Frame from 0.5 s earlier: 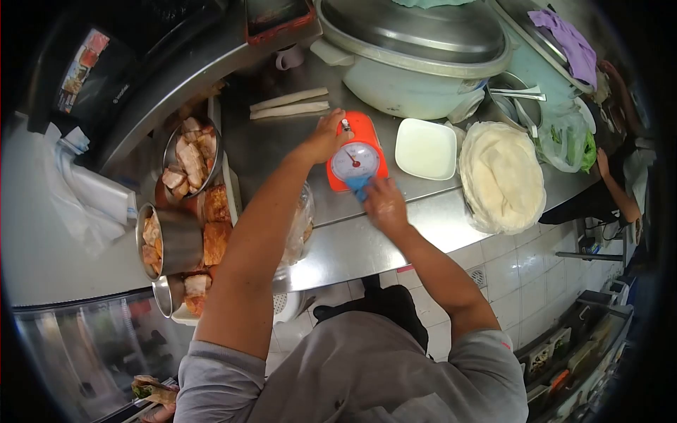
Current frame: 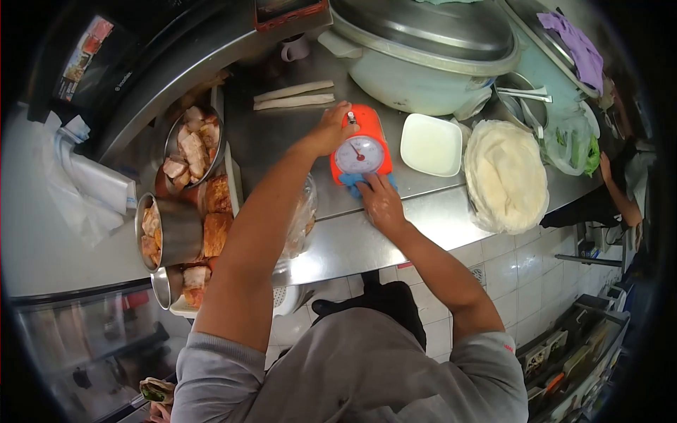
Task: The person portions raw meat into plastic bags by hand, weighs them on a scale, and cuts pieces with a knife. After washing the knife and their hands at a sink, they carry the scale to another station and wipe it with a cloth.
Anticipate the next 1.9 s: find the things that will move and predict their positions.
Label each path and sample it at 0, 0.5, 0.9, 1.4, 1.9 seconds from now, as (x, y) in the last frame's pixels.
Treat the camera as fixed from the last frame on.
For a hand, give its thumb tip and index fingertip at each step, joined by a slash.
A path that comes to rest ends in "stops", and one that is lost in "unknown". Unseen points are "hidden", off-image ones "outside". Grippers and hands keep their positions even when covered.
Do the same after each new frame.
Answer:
blue cloth: (360, 183) (382, 167) (368, 109) (339, 134) (376, 191)
right hand: (363, 198)/(357, 187) (396, 181)/(389, 166) (374, 109)/(373, 107) (331, 160)/(326, 153) (395, 191)/(392, 182)

